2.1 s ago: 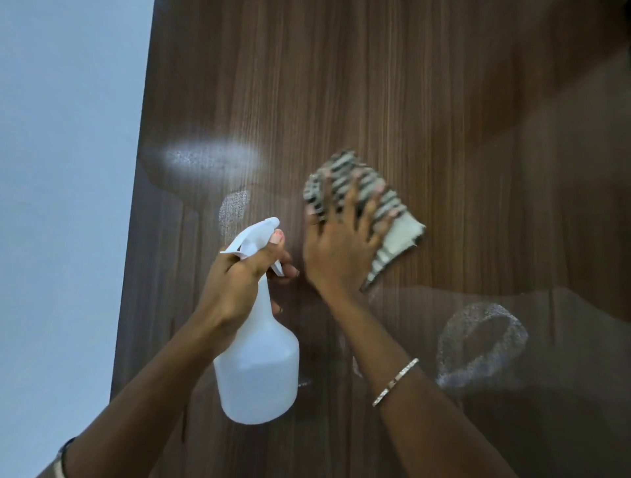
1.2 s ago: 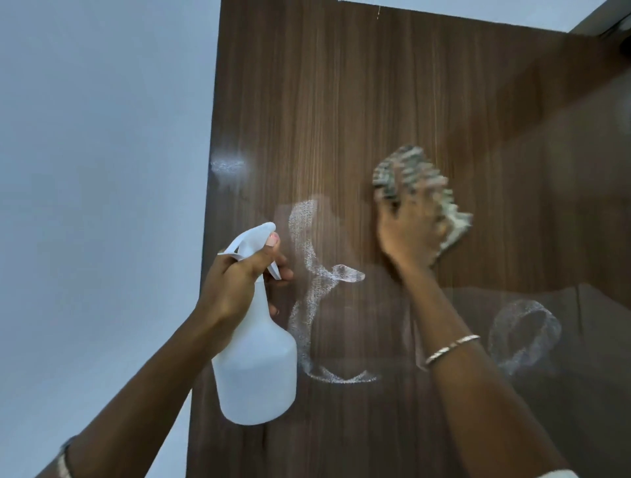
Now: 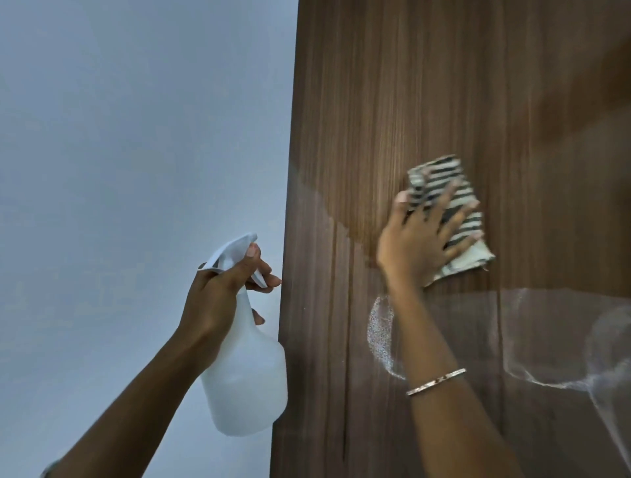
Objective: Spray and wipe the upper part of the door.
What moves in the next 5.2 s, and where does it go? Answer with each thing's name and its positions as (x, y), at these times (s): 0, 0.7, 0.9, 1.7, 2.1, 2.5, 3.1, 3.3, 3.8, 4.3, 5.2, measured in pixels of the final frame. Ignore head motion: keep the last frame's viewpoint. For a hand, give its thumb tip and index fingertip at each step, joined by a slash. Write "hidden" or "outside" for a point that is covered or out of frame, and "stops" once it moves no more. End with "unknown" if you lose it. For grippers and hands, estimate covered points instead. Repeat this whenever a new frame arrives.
white plastic spray bottle: (243, 357) (228, 353) (222, 354) (239, 379) (251, 397) (282, 402) (362, 414) (390, 415) (465, 424) (553, 437) outside
black and white striped cloth: (447, 217) (322, 226) (321, 215) (333, 206) (420, 229) (450, 228) (473, 240) (512, 250) (590, 245) (552, 253) outside
left hand: (254, 247)/(265, 270) (238, 246)/(251, 267) (235, 247)/(249, 264) (241, 275)/(255, 289) (261, 288)/(269, 294) (300, 288)/(300, 305) (358, 298)/(363, 306) (384, 305)/(382, 306) (443, 311)/(451, 321) (539, 314)/(531, 329) outside/(627, 343)
right hand: (406, 197)/(441, 175) (279, 240)/(289, 202) (280, 224)/(292, 187) (295, 226)/(306, 186) (375, 215)/(404, 188) (407, 234)/(424, 203) (432, 250)/(444, 215) (467, 240)/(487, 213) (541, 250)/(551, 217) (513, 276)/(514, 239) outside

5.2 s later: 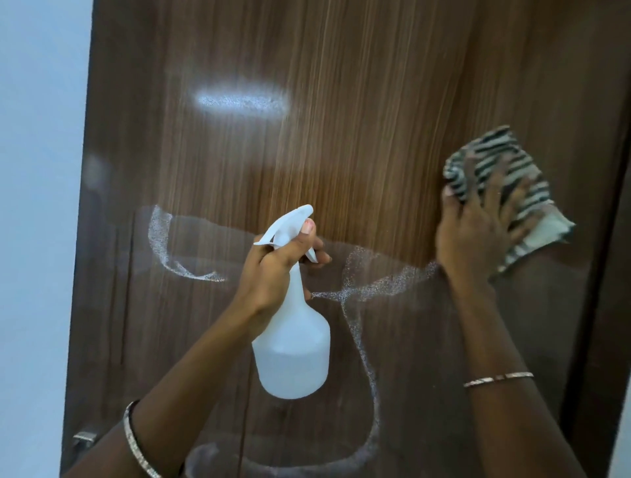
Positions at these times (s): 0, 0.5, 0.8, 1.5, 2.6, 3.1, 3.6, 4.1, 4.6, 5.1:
white plastic spray bottle: (291, 323) (324, 334) (345, 322) (380, 331) (386, 379) (353, 386) (330, 382) (307, 387) (284, 394) (247, 400)
black and white striped cloth: (505, 195) (579, 215) (454, 216) (549, 276) (578, 167) (543, 255) (461, 280) (436, 304) (420, 229) (383, 261)
left hand: (308, 221)/(319, 244) (344, 231)/(356, 256) (364, 220)/(374, 252) (406, 233)/(407, 254) (418, 283)/(418, 302) (385, 281)/(387, 299) (354, 281)/(367, 296) (329, 288)/(339, 300) (312, 293)/(318, 296) (275, 293)/(285, 305)
right hand: (451, 186)/(477, 155) (526, 209)/(550, 179) (411, 243)/(414, 202) (499, 285)/(516, 247) (533, 174)/(554, 139) (496, 242)/(522, 214) (419, 298)/(425, 261) (399, 318)/(402, 276) (376, 247)/(386, 210) (337, 257)/(358, 226)

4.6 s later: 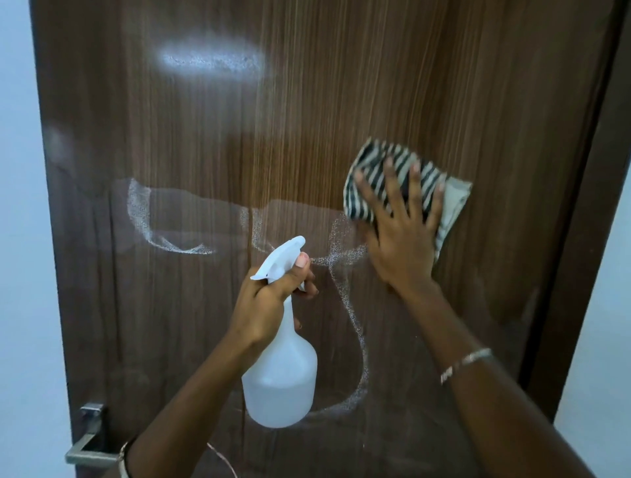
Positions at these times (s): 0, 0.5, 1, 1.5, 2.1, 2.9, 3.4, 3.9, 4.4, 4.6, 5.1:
white plastic spray bottle: (280, 353) (246, 361) (187, 348) (165, 335) (105, 334) (40, 319) (28, 317) (2, 311) outside outside outside
black and white striped cloth: (402, 192) (368, 225) (397, 222) (400, 227) (351, 219) (179, 218) (205, 204) (239, 205) (109, 109) (104, 183) (67, 119)
left hand: (300, 259)/(307, 262) (265, 262)/(275, 273) (205, 255)/(222, 262) (188, 244)/(205, 257) (141, 243)/(158, 254) (67, 234)/(87, 247) (59, 233)/(73, 241) (22, 234)/(51, 239) outside/(34, 234) (7, 228)/(30, 244) outside/(8, 238)
right hand: (361, 213)/(370, 175) (323, 224)/(343, 192) (356, 209)/(383, 182) (358, 215)/(387, 193) (317, 208)/(347, 187) (147, 230)/(155, 194) (172, 197)/(199, 171) (208, 194)/(242, 176) (80, 132)/(78, 92) (78, 205)/(76, 168) (33, 142)/(40, 105)

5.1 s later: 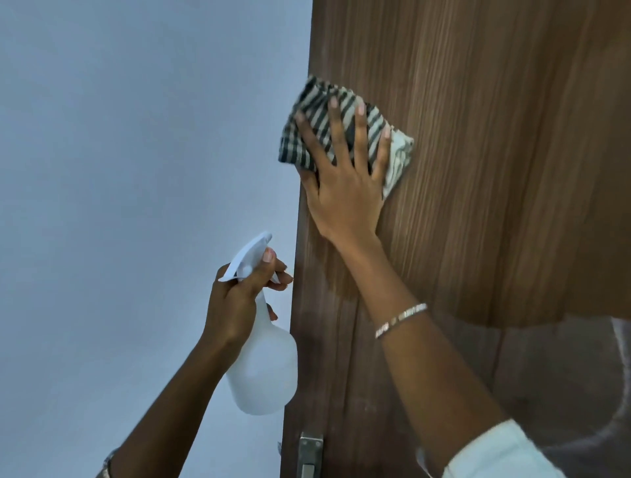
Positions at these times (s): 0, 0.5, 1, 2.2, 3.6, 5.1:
white plastic spray bottle: (261, 343) (251, 342) (249, 361) (331, 382) (565, 424) outside
black and white striped cloth: (344, 133) (336, 133) (323, 236) (496, 244) (570, 263) outside
left hand: (267, 254)/(276, 264) (262, 250)/(266, 262) (258, 264)/(266, 277) (338, 279)/(337, 288) (555, 312)/(546, 325) outside
right hand: (303, 158)/(312, 117) (295, 151)/(307, 114) (287, 250)/(296, 214) (454, 224)/(495, 208) (525, 267)/(547, 232) outside

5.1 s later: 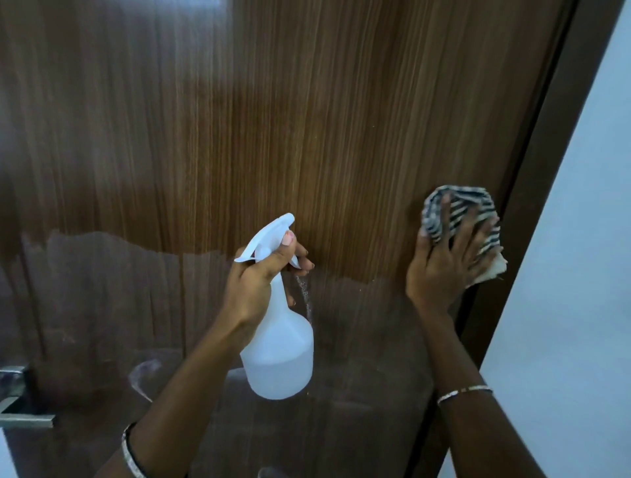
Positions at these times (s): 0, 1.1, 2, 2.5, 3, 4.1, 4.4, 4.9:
white plastic spray bottle: (277, 327) (303, 344) (292, 355) (307, 357) (298, 346) (246, 379) (223, 385) (183, 380)
black and white striped cloth: (463, 232) (471, 154) (431, 249) (447, 187) (463, 132) (430, 251) (426, 253) (457, 256)
left hand: (289, 235)/(298, 248) (316, 264)/(324, 275) (306, 270)/(315, 277) (320, 276)/(328, 281) (312, 262)/(322, 270) (277, 290)/(274, 309) (240, 305)/(251, 305) (206, 290)/(214, 296)
right hand: (426, 226)/(450, 202) (432, 167)/(456, 135) (393, 254)/(415, 225) (408, 197)/(431, 165) (420, 142)/(444, 107) (396, 251)/(415, 225) (393, 237)/(423, 224) (424, 246)/(450, 238)

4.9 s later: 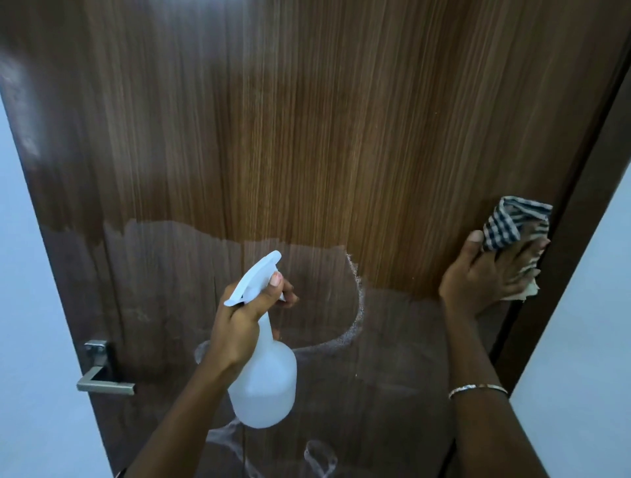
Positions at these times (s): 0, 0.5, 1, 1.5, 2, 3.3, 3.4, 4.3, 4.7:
white plastic spray bottle: (262, 357) (227, 359) (183, 354) (140, 348) (86, 340) (22, 335) (18, 338) outside outside
black and white striped cloth: (517, 244) (374, 219) (273, 215) (359, 226) (324, 221) (292, 227) (298, 231) (84, 221) (161, 236)
left hand: (278, 276)/(281, 282) (242, 279)/(250, 280) (201, 274)/(219, 279) (168, 268)/(178, 284) (111, 275)/(126, 271) (52, 263)/(65, 265) (47, 267)/(63, 269) outside outside
right hand: (481, 234)/(508, 226) (341, 230)/(359, 197) (237, 225)/(253, 190) (326, 214)/(369, 208) (295, 212)/(331, 198) (261, 214)/(302, 208) (266, 216)/(310, 217) (45, 224)/(64, 194) (137, 227)/(166, 215)

